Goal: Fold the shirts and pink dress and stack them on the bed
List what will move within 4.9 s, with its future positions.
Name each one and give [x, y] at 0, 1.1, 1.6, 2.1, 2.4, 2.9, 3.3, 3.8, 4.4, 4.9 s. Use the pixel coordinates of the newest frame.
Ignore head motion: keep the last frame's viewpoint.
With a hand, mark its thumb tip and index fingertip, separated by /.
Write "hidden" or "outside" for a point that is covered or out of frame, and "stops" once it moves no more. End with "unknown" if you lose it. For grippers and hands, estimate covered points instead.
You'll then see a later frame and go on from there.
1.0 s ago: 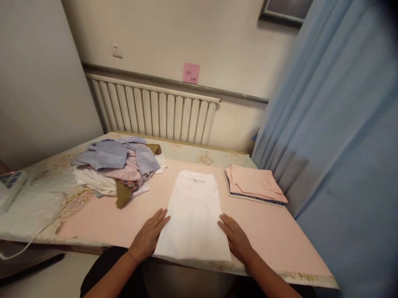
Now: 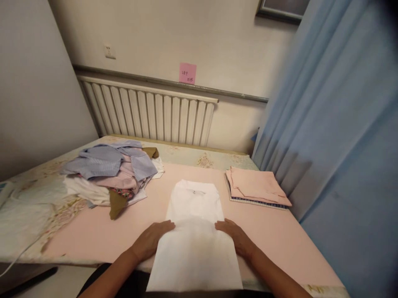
white shirt: [195, 232] [197, 217] stops
left hand: [167, 238]/[174, 228] [174, 217]/[171, 226] unknown
right hand: [222, 239]/[216, 229] [219, 216]/[217, 221] [219, 212]/[217, 221] [219, 213]/[218, 222] [220, 217]/[221, 225] [225, 220]/[223, 225] [225, 222]/[225, 221] stops

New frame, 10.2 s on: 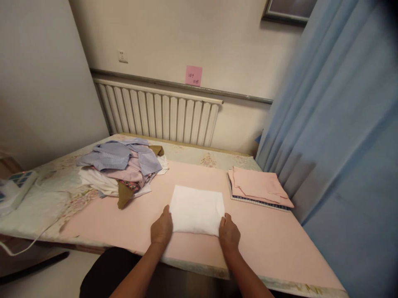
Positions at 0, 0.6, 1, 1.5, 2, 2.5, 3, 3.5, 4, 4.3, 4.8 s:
left hand: [169, 214]/[168, 207] [167, 213]/[165, 207] [201, 207]/[201, 196] [200, 208]/[197, 199] [192, 204]/[191, 195] [186, 199]/[184, 191] [186, 210]/[186, 201] stops
right hand: [225, 218]/[226, 215] [225, 218]/[226, 215] [225, 218]/[225, 215] [225, 218]/[225, 215] [224, 218]/[225, 215] [225, 218]/[226, 215] [225, 218]/[226, 215] [229, 213]/[228, 209] [193, 206]/[194, 198] [203, 203]/[206, 195] [211, 204]/[215, 196]

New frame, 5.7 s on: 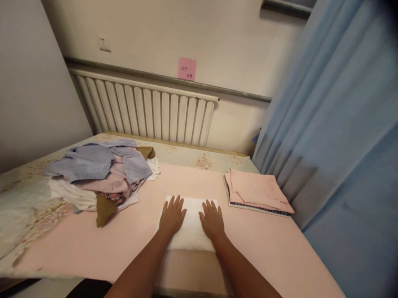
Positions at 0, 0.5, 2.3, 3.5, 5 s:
white shirt: [192, 223] [192, 223] [209, 206] [259, 184] [256, 191]
left hand: [184, 209]/[184, 199] [176, 216]/[175, 205] [189, 199]/[188, 196] [241, 183]/[239, 181] [170, 211]/[172, 210]
right hand: [201, 212]/[203, 203] [206, 217]/[207, 209] [234, 206]/[230, 200] [279, 192]/[277, 189] [225, 173]/[224, 172]

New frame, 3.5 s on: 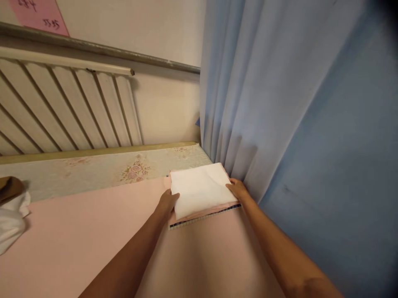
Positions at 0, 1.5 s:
white shirt: [201, 190] [191, 214]
left hand: [182, 195]/[180, 192] outside
right hand: [228, 186]/[226, 182] [144, 198]/[148, 193]

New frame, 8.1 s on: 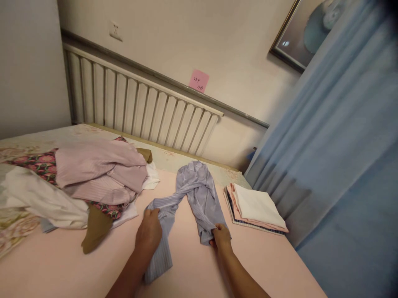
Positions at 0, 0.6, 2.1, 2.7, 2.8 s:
blue striped shirt: [193, 195] [191, 198] [188, 208] stops
left hand: [154, 220]/[159, 211] [153, 221]/[160, 213] [164, 226]/[167, 227] [165, 223]/[168, 225] [165, 224]/[168, 225]
right hand: [213, 226]/[210, 226] [202, 228]/[196, 229] [223, 239]/[221, 234] stops

